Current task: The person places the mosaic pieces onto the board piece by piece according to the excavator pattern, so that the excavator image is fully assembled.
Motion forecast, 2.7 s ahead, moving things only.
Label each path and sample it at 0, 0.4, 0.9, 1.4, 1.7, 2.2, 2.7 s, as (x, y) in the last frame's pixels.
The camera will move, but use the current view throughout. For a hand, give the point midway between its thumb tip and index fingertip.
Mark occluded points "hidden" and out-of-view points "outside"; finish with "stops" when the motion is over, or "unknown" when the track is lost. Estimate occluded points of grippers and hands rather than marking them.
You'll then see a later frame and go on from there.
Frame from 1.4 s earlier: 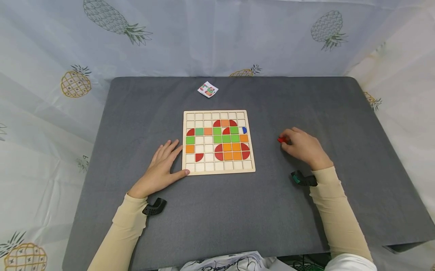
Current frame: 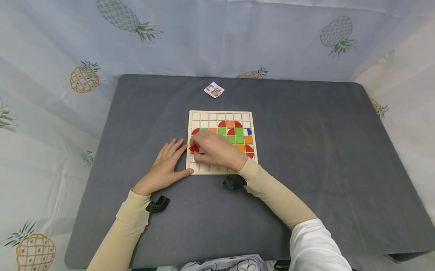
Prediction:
red quarter-circle mosaic piece: (194, 148) (193, 153) (194, 156) stops
right hand: (193, 151) (191, 155) (191, 157) (191, 155) (193, 152) (209, 139) unknown

